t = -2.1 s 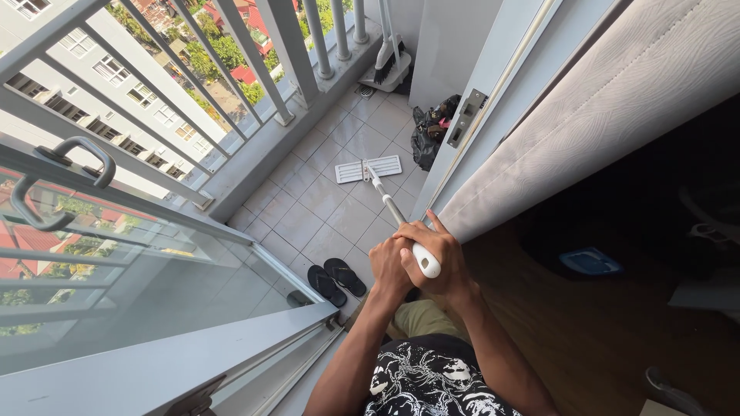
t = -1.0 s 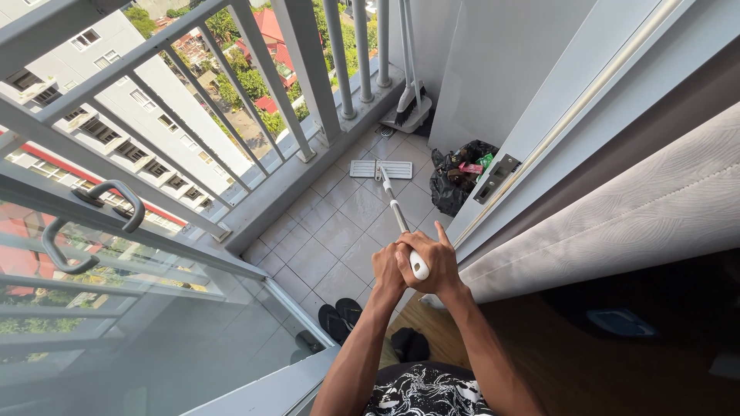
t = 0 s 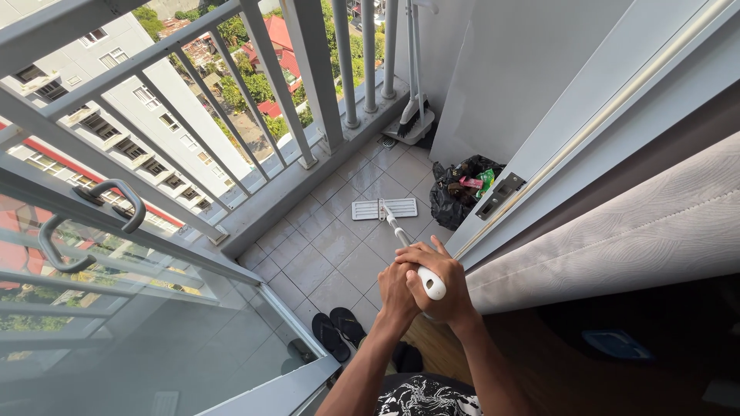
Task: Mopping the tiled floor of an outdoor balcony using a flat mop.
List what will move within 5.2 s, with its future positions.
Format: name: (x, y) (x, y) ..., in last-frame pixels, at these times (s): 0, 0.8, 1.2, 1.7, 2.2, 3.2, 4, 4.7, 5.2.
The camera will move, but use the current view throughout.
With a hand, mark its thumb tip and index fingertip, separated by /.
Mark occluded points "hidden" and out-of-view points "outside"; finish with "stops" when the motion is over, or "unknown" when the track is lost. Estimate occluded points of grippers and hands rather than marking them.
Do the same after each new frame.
white flat mop: (395, 225) (390, 199) (394, 231) (395, 239) (392, 222) (394, 220) (397, 230) (394, 208) (397, 226)
left hand: (433, 275)/(422, 273) (403, 259)/(398, 254) (432, 265)/(419, 258) (438, 266)/(425, 262) (425, 260)/(413, 252) (423, 259)/(413, 253) (430, 261)/(420, 261) (411, 257)/(404, 246) (420, 261)/(413, 258)
right hand: (411, 274)/(400, 260) (392, 256)/(392, 245) (411, 250)/(409, 246) (415, 263)/(402, 252) (404, 261)/(388, 248) (407, 253)/(400, 242) (409, 261)/(396, 253) (392, 256)/(393, 238) (405, 261)/(406, 249)

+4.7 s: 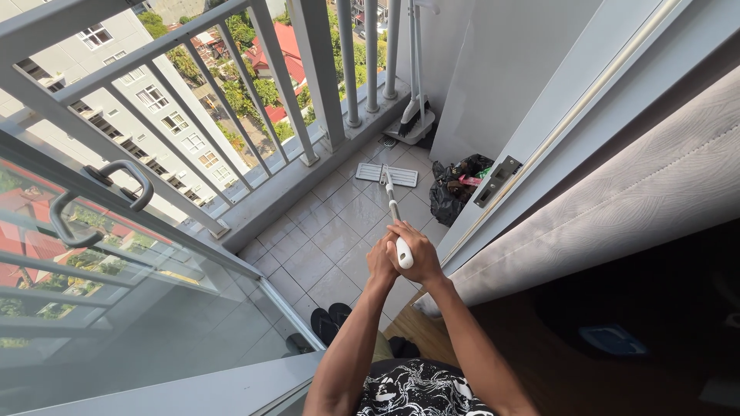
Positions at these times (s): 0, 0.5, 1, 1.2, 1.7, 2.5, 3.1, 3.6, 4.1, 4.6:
white flat mop: (392, 199) (394, 214) (391, 219) (388, 212) (388, 203) (389, 228) (384, 220) (386, 213) stops
left hand: (408, 248)/(402, 238) (417, 250)/(410, 247) (419, 241)/(409, 243) (415, 240)/(404, 241) (401, 255)/(395, 248) (425, 255)/(418, 247) (421, 245)/(411, 244) (412, 248)/(404, 239) (410, 251)/(407, 237) (415, 249)/(414, 229)
right hand: (389, 244)/(390, 227) (401, 246)/(402, 235) (391, 238)/(393, 229) (392, 231)/(386, 224) (382, 246)/(384, 234) (401, 240)/(407, 235) (396, 227)/(391, 223) (370, 274)/(369, 237) (388, 253)/(372, 248) (373, 254)/(372, 242)

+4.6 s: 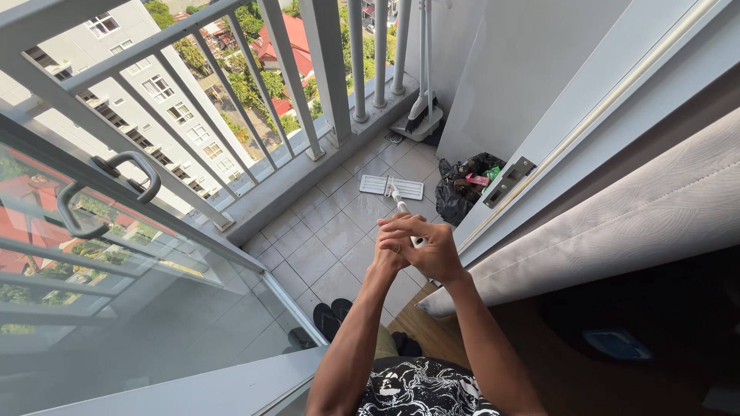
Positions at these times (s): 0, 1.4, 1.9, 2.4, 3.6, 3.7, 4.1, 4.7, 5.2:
white flat mop: (399, 201) (396, 185) (402, 214) (401, 223) (397, 201) (395, 206) (399, 203) (396, 179) (399, 199)
left hand: (423, 243)/(422, 222) (425, 223)/(411, 224) (432, 235)/(428, 230) (436, 244)/(426, 243) (425, 235)/(421, 226) (427, 234)/(424, 222) (430, 226)/(418, 233) (410, 229)/(403, 224) (430, 232)/(423, 234)
right hand: (384, 247)/(383, 234) (396, 239)/(388, 242) (419, 239)/(411, 248) (415, 260)/(391, 251) (412, 235)/(395, 240) (415, 234)/(396, 236) (402, 237)/(387, 235) (392, 236)/(392, 218) (410, 233)/(406, 225)

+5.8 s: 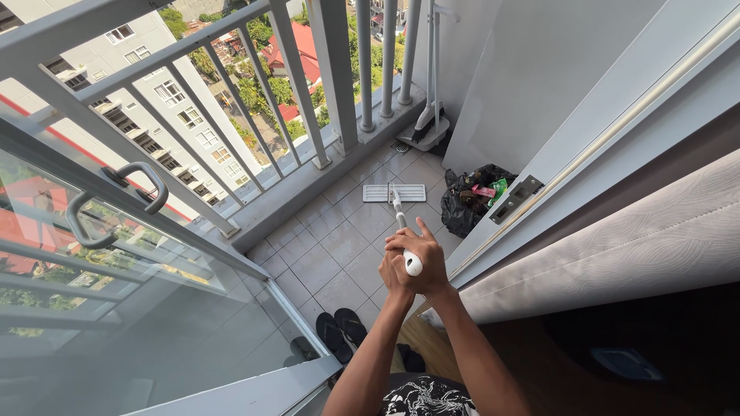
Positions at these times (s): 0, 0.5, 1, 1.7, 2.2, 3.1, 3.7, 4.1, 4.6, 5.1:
white flat mop: (398, 209) (397, 207) (401, 219) (403, 204) (402, 218) (405, 213) (407, 207) (410, 241) (414, 253) (409, 214)
left hand: (419, 249)/(409, 246) (416, 249)/(411, 251) (429, 254)/(422, 256) (426, 257)/(417, 248) (420, 271)/(415, 262) (424, 259)/(414, 253) (419, 263)/(413, 254) (433, 278)/(421, 276) (448, 288)/(436, 262) (419, 254)/(413, 228)
right hand: (398, 256)/(389, 249) (401, 259)/(395, 245) (411, 263)/(402, 250) (408, 263)/(400, 248) (406, 276)/(401, 264) (408, 264)/(399, 248) (408, 261)/(405, 250) (408, 274)/(410, 262) (422, 291)/(416, 278) (406, 257)/(406, 237)

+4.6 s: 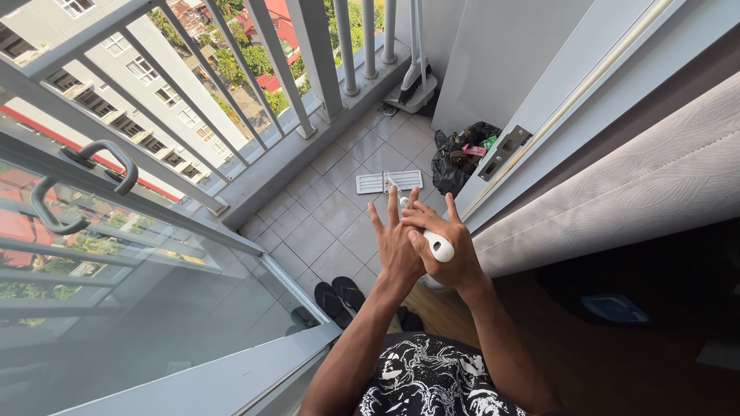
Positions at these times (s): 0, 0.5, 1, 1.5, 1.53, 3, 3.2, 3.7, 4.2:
white flat mop: (402, 199) (398, 163) (392, 159) (388, 178) (388, 179) (395, 150) (396, 158) (397, 180) (397, 161)
left hand: (439, 234)/(426, 209) (410, 205)/(403, 179) (399, 207)/(396, 201) (420, 212)/(418, 194) (421, 215)/(419, 194) (428, 188)/(433, 181) (431, 192)/(438, 184) (447, 220)/(467, 198) (433, 195)/(437, 184)
right hand: (411, 233)/(405, 222) (395, 206)/(395, 186) (387, 206)/(390, 191) (386, 206)/(392, 177) (386, 207)/(391, 177) (397, 194)/(402, 191) (408, 199)/(411, 194) (431, 218)/(432, 196) (410, 199)/(402, 187)

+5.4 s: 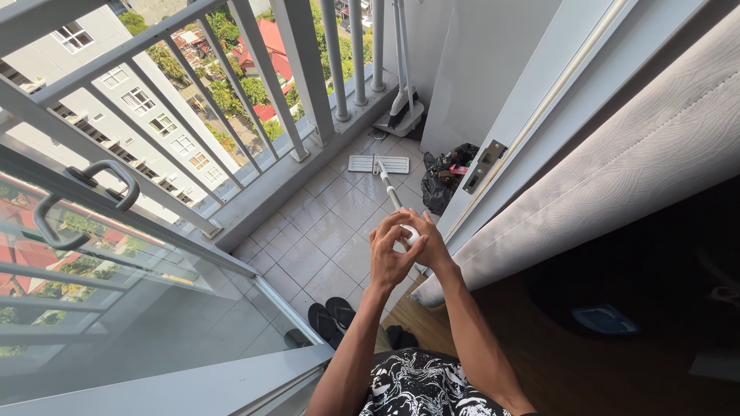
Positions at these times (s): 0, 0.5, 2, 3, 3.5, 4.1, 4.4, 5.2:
white flat mop: (388, 187) (386, 204) (388, 187) (384, 196) (389, 185) (388, 199) (377, 212) (382, 187)
left hand: (425, 241)/(411, 240) (432, 259)/(420, 262) (417, 229)/(416, 228) (420, 238)/(418, 246) (415, 229)/(411, 228) (424, 225)/(426, 230) (439, 232)/(444, 235) (412, 222)/(420, 225)
right hand: (398, 237)/(395, 221) (400, 247)/(394, 233) (389, 227)/(388, 207) (413, 236)/(393, 214) (407, 222)/(406, 209) (418, 218)/(402, 190) (436, 223)/(408, 197) (408, 218)/(394, 201)

